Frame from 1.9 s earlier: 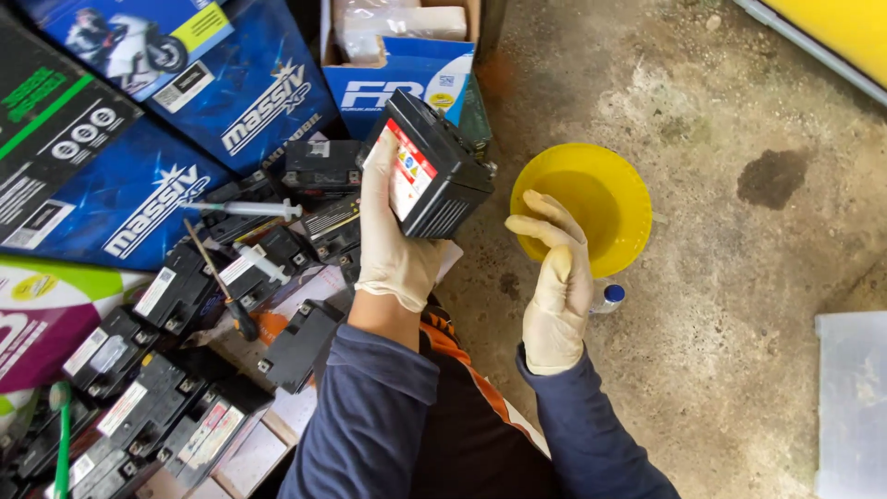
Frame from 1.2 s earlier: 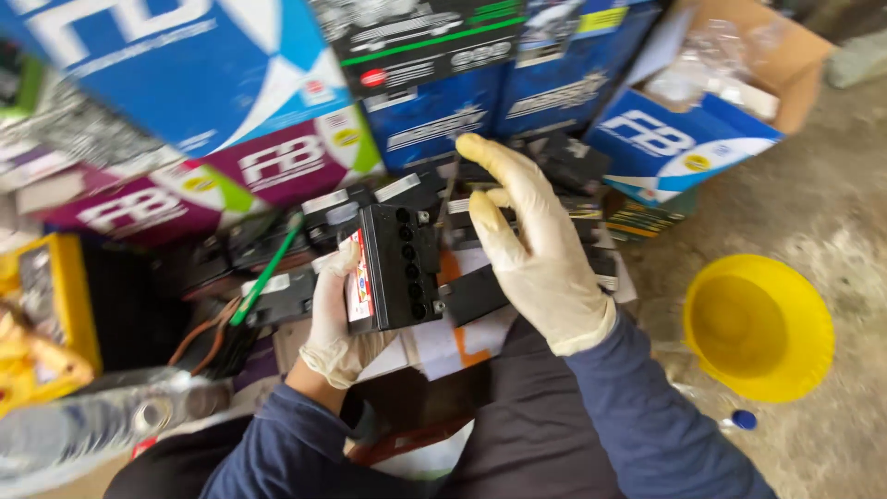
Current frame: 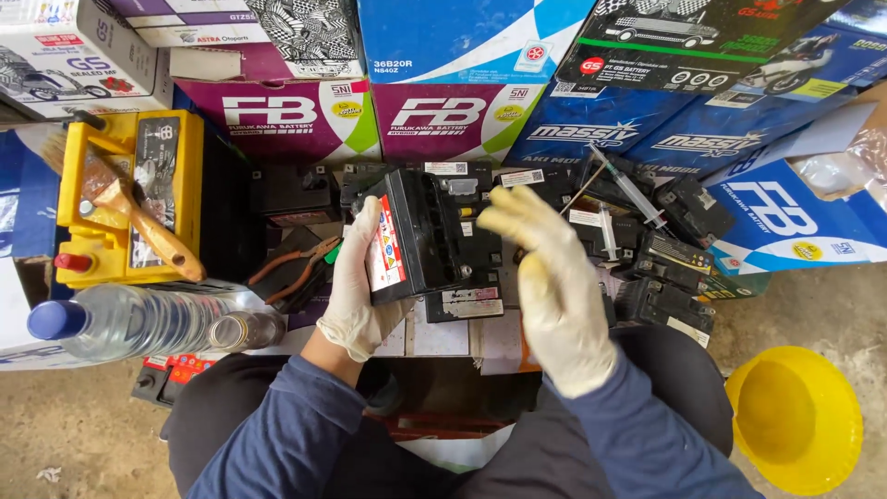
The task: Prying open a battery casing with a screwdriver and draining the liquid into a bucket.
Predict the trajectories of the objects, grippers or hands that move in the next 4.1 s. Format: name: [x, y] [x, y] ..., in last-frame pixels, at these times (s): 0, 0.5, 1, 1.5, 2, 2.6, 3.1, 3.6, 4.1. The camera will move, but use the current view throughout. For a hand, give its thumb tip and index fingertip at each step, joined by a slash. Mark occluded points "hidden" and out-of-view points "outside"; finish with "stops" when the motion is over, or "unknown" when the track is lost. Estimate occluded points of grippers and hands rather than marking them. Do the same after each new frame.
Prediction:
black battery with red and white warning label: [410, 236] [448, 267] [419, 240] [456, 260] [612, 250] [851, 388] outside outside outside
left hand: [373, 203]/[402, 208] [437, 232]/[468, 241] [391, 210]/[425, 213] [428, 224]/[453, 235] [610, 225]/[615, 212] outside/[856, 334] outside outside outside
right hand: [529, 270]/[483, 222] [491, 263]/[500, 172] [487, 312]/[460, 265] [591, 271]/[602, 217] [671, 365]/[714, 326] [822, 401]/[849, 394] [872, 444]/outside [853, 433]/outside [859, 443]/outside

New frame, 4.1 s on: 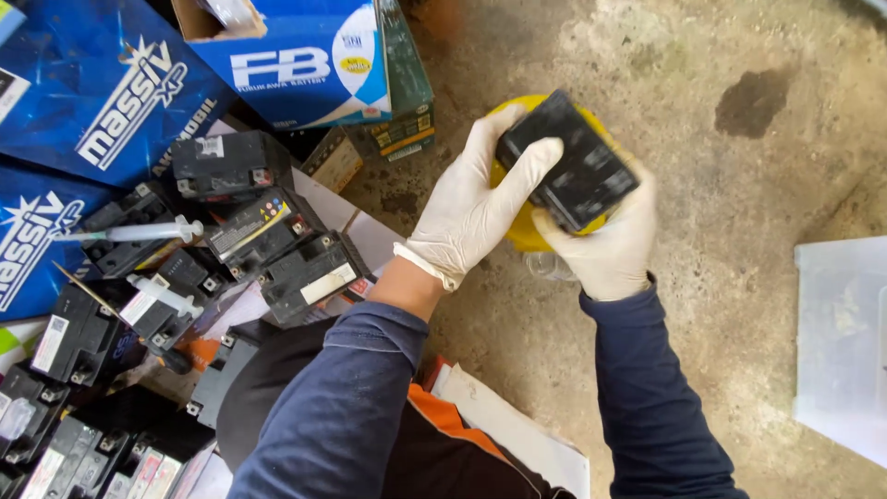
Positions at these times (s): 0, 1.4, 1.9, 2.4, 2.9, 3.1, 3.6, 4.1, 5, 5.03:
black battery with red and white warning label: [568, 162] [583, 162] [584, 159] [547, 165] [554, 177] [532, 174] [528, 154] [543, 162] [547, 164] [552, 158]
left hand: [546, 155]/[528, 120] [562, 155]/[546, 99] [583, 165]/[570, 99] [531, 142]/[519, 113] [554, 203]/[523, 87] [540, 218]/[520, 126] [554, 208]/[504, 108] [570, 221]/[526, 119] [560, 225]/[546, 86] [561, 211]/[533, 71]
right hand: [536, 212]/[606, 159] [531, 201]/[620, 168] [533, 199]/[619, 168] [518, 201]/[583, 158] [567, 213]/[594, 167] [525, 222]/[566, 156] [661, 103]/[611, 94] [728, 109]/[673, 59] [515, 203]/[566, 112] [520, 195]/[575, 115]

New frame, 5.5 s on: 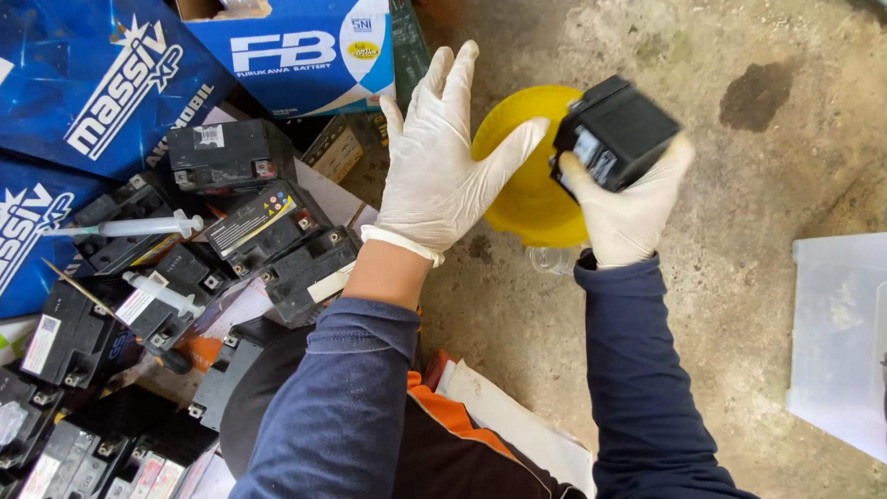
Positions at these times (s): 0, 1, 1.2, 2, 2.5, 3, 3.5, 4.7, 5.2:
black battery with red and white warning label: [614, 136] [616, 150] [618, 138] [616, 159] [611, 170] [615, 167] [610, 155] [626, 180] [614, 177]
left hand: [536, 132]/[471, 45] [514, 144]/[458, 79] [513, 143]/[457, 81] [500, 154]/[454, 90] [497, 167]/[452, 103] [491, 175]/[454, 120] [492, 189]/[451, 141] [490, 218]/[457, 186] [496, 235]/[468, 205]
right hand: [563, 159]/[637, 126] [587, 152]/[640, 132] [585, 144]/[648, 124] [592, 153]/[642, 143] [579, 167]/[642, 151] [595, 146]/[636, 151] [570, 159]/[651, 128] [586, 176]/[655, 155] [576, 181]/[648, 162]

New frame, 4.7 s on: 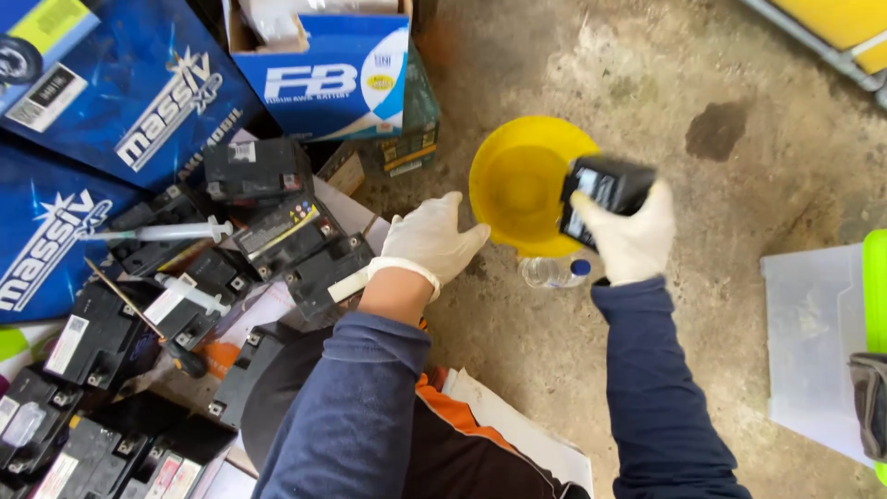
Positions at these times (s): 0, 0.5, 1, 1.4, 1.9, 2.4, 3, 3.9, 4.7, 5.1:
black battery with red and white warning label: [606, 197] [595, 196] [600, 193] [571, 207] [532, 195] [519, 198] [521, 220] [566, 185] [613, 180] [634, 181]
left hand: [489, 228]/[458, 204] [494, 243]/[468, 220] [492, 248]/[468, 225] [501, 236]/[468, 218] [574, 193]/[523, 187] [543, 198]/[484, 192] [549, 205]/[488, 214] [482, 159]/[470, 162] [500, 161]/[474, 168] [498, 163]/[471, 168]
right hand: [571, 194]/[629, 175] [562, 199]/[623, 182] [567, 195]/[635, 172] [557, 180]/[580, 185] [569, 182]/[532, 187] [569, 250]/[583, 224] [535, 207]/[541, 205] [536, 194]/[591, 170] [580, 172]/[646, 156] [588, 168]/[658, 160]

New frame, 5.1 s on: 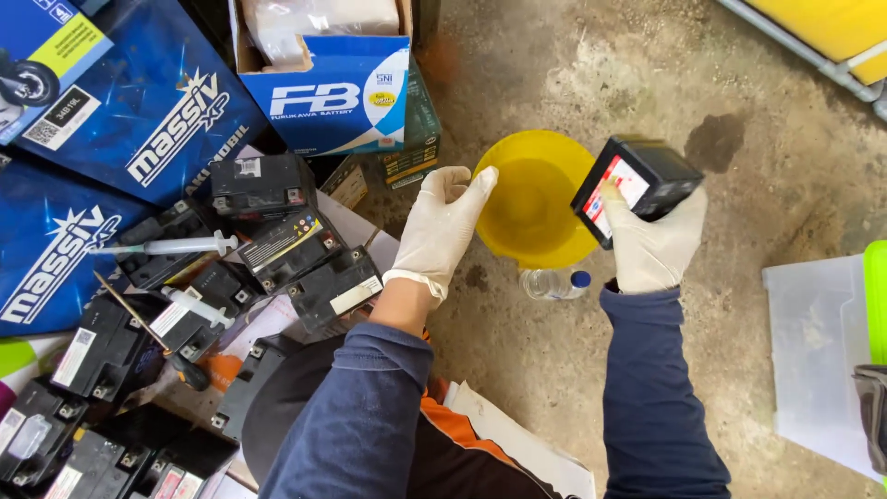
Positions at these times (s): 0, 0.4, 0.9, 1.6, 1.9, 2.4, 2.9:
black battery with red and white warning label: [635, 187] [588, 223] [575, 219] [599, 215] [575, 197] [573, 192] [535, 201]
left hand: [500, 169]/[474, 174] [497, 177]/[469, 180] [476, 169]/[454, 181] [475, 190]/[440, 194] [491, 198]/[450, 198] [494, 202]/[457, 199] [526, 231]/[524, 200]
right hand: [589, 174]/[659, 166] [560, 224]/[612, 209] [546, 217]/[597, 205] [562, 216]/[624, 202] [546, 211]/[606, 190] [547, 192]/[600, 181] [558, 203]/[546, 174]

